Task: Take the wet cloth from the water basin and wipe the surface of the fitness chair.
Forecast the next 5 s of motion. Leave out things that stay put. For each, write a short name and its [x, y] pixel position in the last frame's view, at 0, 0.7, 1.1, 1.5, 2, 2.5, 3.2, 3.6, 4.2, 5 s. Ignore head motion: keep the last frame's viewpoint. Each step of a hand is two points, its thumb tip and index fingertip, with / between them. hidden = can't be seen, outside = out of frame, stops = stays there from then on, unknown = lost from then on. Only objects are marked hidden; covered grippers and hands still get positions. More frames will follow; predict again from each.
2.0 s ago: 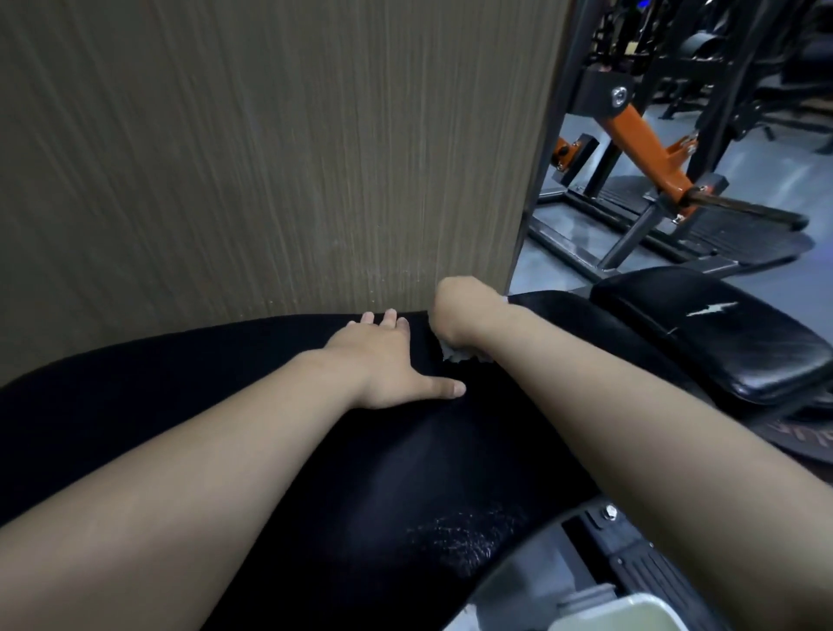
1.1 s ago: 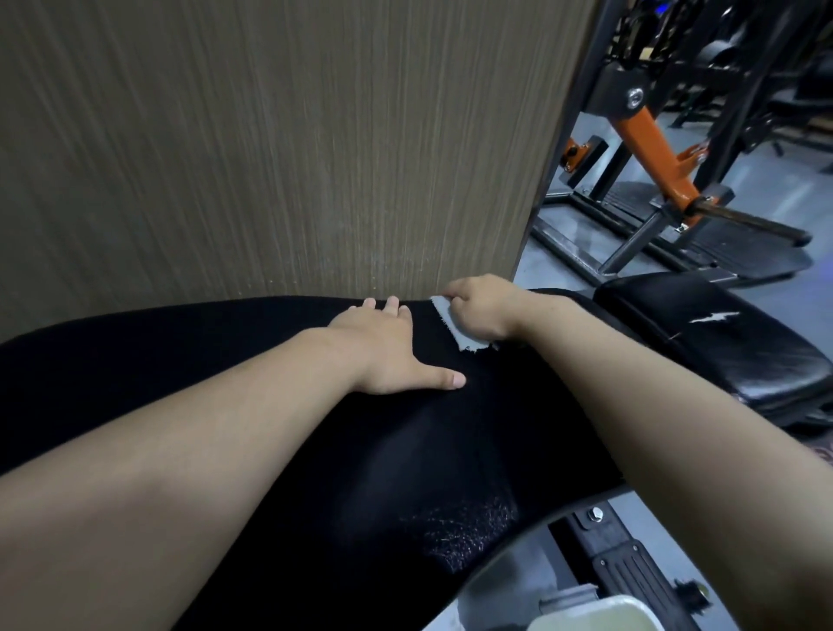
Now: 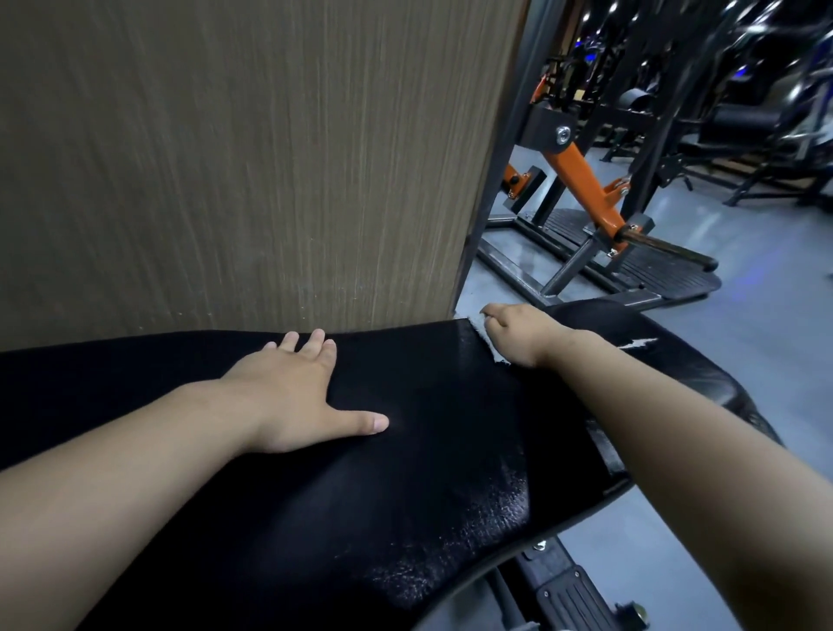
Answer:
light blue cloth: [489, 338] [536, 372] [588, 437] [603, 462] [551, 490] [503, 502] [297, 620] outside outside outside
left hand: [385, 420]/[331, 336] [386, 421]/[331, 337] [387, 425]/[331, 337] [389, 424]/[329, 335] [353, 441]/[319, 353] [168, 624]/[205, 447] [145, 619]/[157, 480] outside outside unknown
right hand: [492, 315]/[491, 327] [546, 354]/[549, 367] [606, 427]/[597, 397] [622, 485]/[617, 439] [549, 531]/[545, 458] [500, 551]/[478, 448] outside/[280, 570] outside outside outside

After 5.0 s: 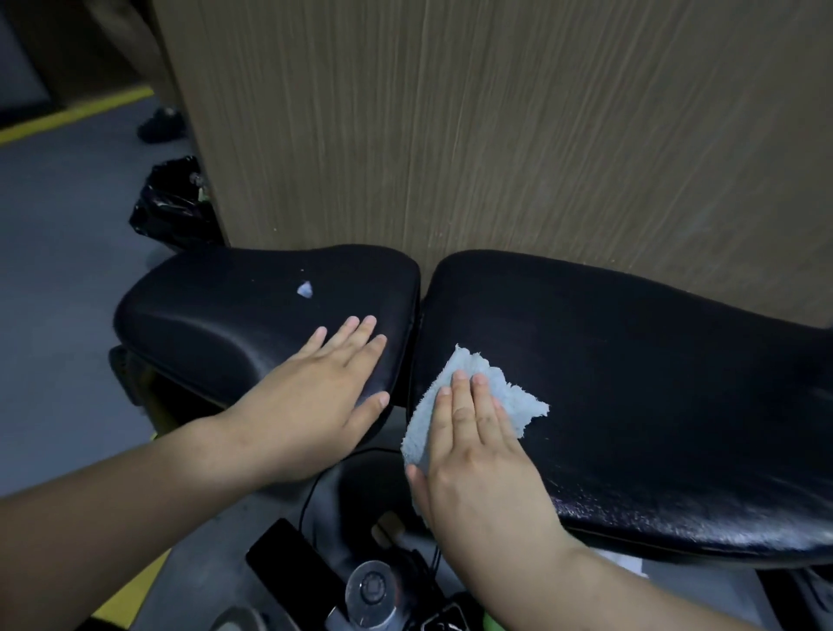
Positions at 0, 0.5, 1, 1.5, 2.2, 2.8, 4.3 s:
light blue cloth: [466, 403] [443, 336] [444, 339] [439, 374] [351, 320] [374, 275] [340, 273]
left hand: [391, 388]/[385, 321] [378, 384]/[387, 317] [385, 386]/[382, 318] [376, 392]/[380, 322] [326, 359]/[304, 283] [296, 357]/[254, 276] [248, 340]/[219, 261]
right hand: [427, 456]/[466, 412] [413, 332]/[436, 285] [419, 337]/[425, 285] [419, 372]/[409, 314] [342, 343]/[355, 284] [373, 269]/[382, 242] [324, 274]/[324, 237]

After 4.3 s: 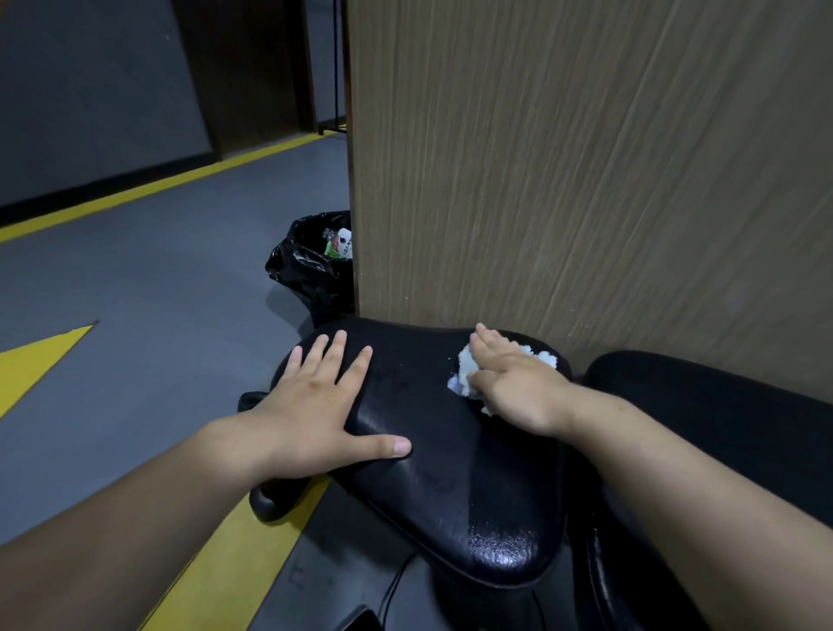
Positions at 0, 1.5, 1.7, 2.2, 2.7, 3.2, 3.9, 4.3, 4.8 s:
light blue cloth: [488, 368] [447, 371] [459, 456] [379, 413] [362, 394] [410, 438] [478, 372] [439, 381] [326, 346]
left hand: [407, 447]/[370, 341] [398, 445]/[368, 340] [377, 449]/[350, 338] [319, 468]/[294, 329] [325, 451]/[299, 331] [309, 477]/[294, 334] [341, 428]/[308, 330] [363, 437]/[323, 321] [351, 430]/[293, 317]
right hand: [474, 369]/[471, 325] [420, 376]/[421, 327] [424, 487]/[419, 400] [344, 445]/[359, 383] [328, 409]/[336, 342] [369, 492]/[388, 438] [462, 367]/[461, 324] [419, 394]/[406, 342] [312, 356]/[317, 312]

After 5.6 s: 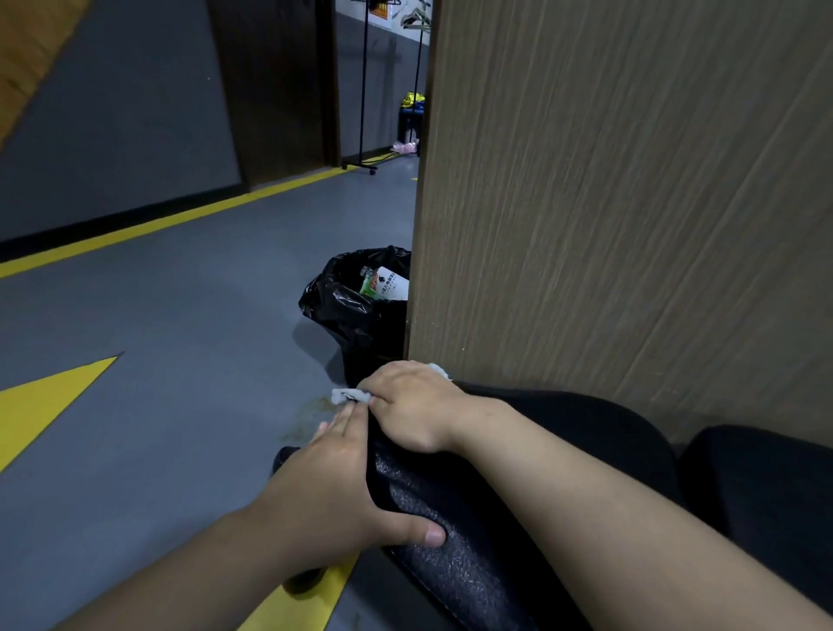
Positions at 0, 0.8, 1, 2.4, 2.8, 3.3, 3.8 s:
light blue cloth: [384, 388] [522, 391] [554, 390] [587, 477] [547, 441] outside outside
left hand: [447, 533]/[378, 382] [518, 582]/[484, 403] [532, 594]/[492, 408] [506, 587]/[478, 411] [471, 569]/[438, 395] [468, 573]/[429, 408] [434, 571]/[404, 416]
right hand: [369, 391]/[364, 398] [543, 396]/[523, 384] [576, 396]/[556, 387] [580, 513]/[560, 443] [548, 476]/[522, 418] outside outside

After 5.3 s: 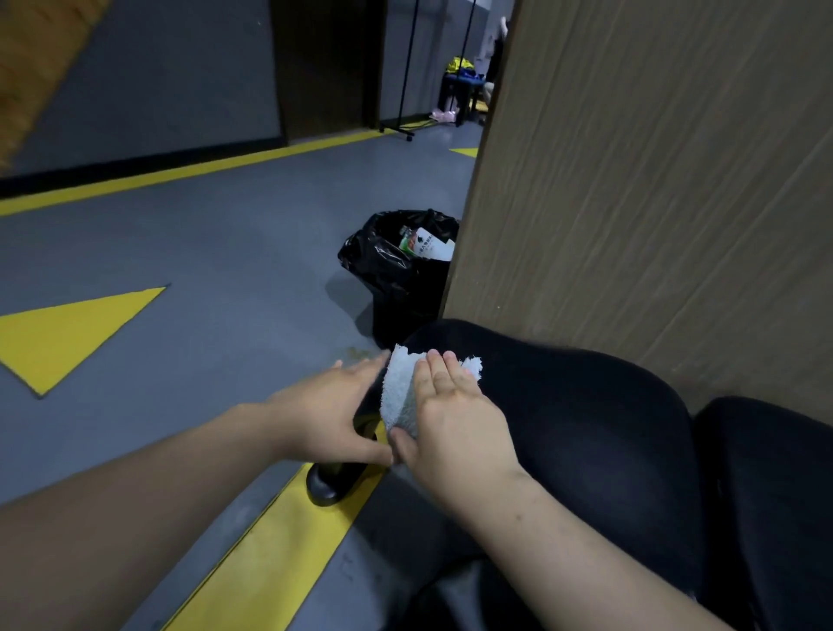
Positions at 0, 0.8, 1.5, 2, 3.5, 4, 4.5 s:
light blue cloth: [416, 386] [416, 352] [538, 343] [639, 388] [569, 487] [571, 477] [611, 434]
left hand: [404, 453]/[407, 359] [453, 463]/[418, 350] [455, 459]/[408, 327] [565, 457]/[542, 364] [607, 485]/[621, 435] [599, 483]/[585, 462] [628, 441]/[620, 398]
right hand: [389, 422]/[425, 348] [431, 353]/[406, 326] [561, 343]/[541, 340] [661, 410]/[663, 377] [643, 499]/[619, 410] [685, 497]/[694, 497] [762, 448]/[803, 437]

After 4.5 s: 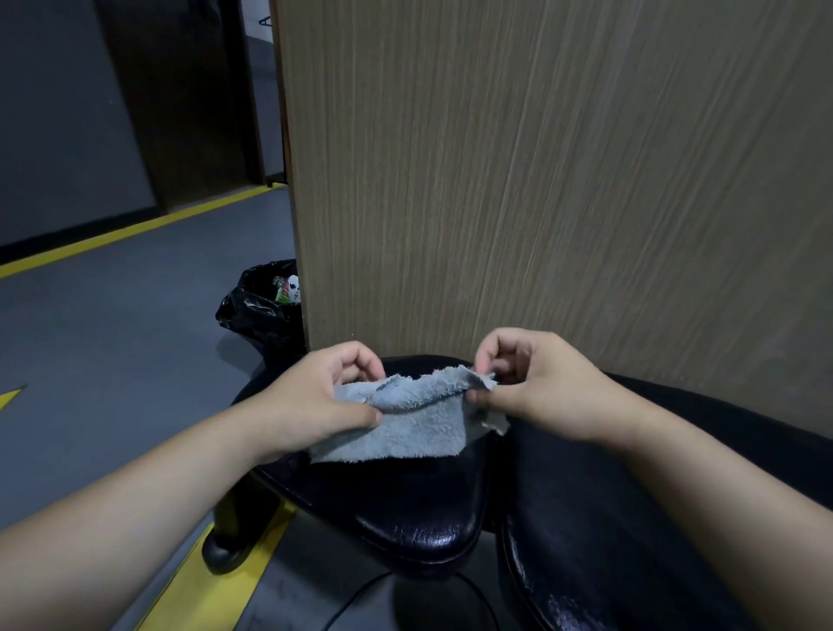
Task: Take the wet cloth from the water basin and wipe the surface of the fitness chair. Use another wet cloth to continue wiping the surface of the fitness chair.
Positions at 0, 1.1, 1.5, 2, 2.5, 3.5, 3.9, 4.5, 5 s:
light blue cloth: [406, 418] [412, 415] [408, 409] [383, 403] [383, 403] hidden hidden hidden hidden
left hand: [387, 419]/[380, 387] [367, 381]/[382, 359] [415, 445]/[422, 390] [544, 471]/[524, 406] outside/[772, 473] outside unknown
right hand: [466, 397]/[479, 383] [459, 395]/[456, 379] [429, 442]/[433, 387] [594, 488]/[578, 403] outside unknown

